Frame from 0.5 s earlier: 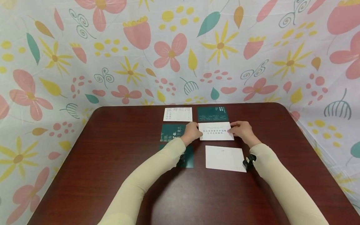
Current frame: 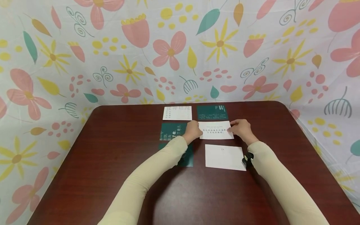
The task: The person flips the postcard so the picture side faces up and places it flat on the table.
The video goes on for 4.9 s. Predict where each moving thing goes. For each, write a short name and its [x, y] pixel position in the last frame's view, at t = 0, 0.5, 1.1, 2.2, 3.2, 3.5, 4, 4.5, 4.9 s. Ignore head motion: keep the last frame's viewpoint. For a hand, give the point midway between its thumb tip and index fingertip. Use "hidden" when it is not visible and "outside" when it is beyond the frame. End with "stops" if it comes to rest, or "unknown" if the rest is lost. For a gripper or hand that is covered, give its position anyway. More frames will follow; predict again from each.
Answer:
white postcard with red text: [224, 157] [224, 157] [224, 157] [224, 157] [220, 148] [219, 144] [219, 136] [218, 141] [219, 146]
left hand: [206, 133] [206, 132] [206, 129] [212, 152] [207, 145] [206, 143] [205, 138] [206, 141] [206, 142]
right hand: [235, 126] [235, 128] [240, 126] [244, 149] [243, 142] [243, 138] [242, 134] [242, 135] [242, 140]

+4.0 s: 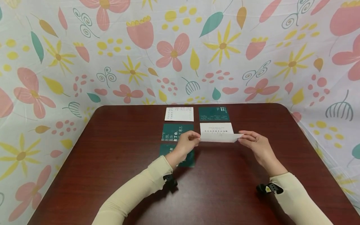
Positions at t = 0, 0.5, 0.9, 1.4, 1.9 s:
white postcard with red text: [220, 137] [220, 142] [220, 147] [222, 155] [222, 155]
left hand: [206, 138] [208, 142] [207, 143] [210, 152] [209, 156]
right hand: [244, 135] [244, 137] [243, 142] [245, 153] [245, 153]

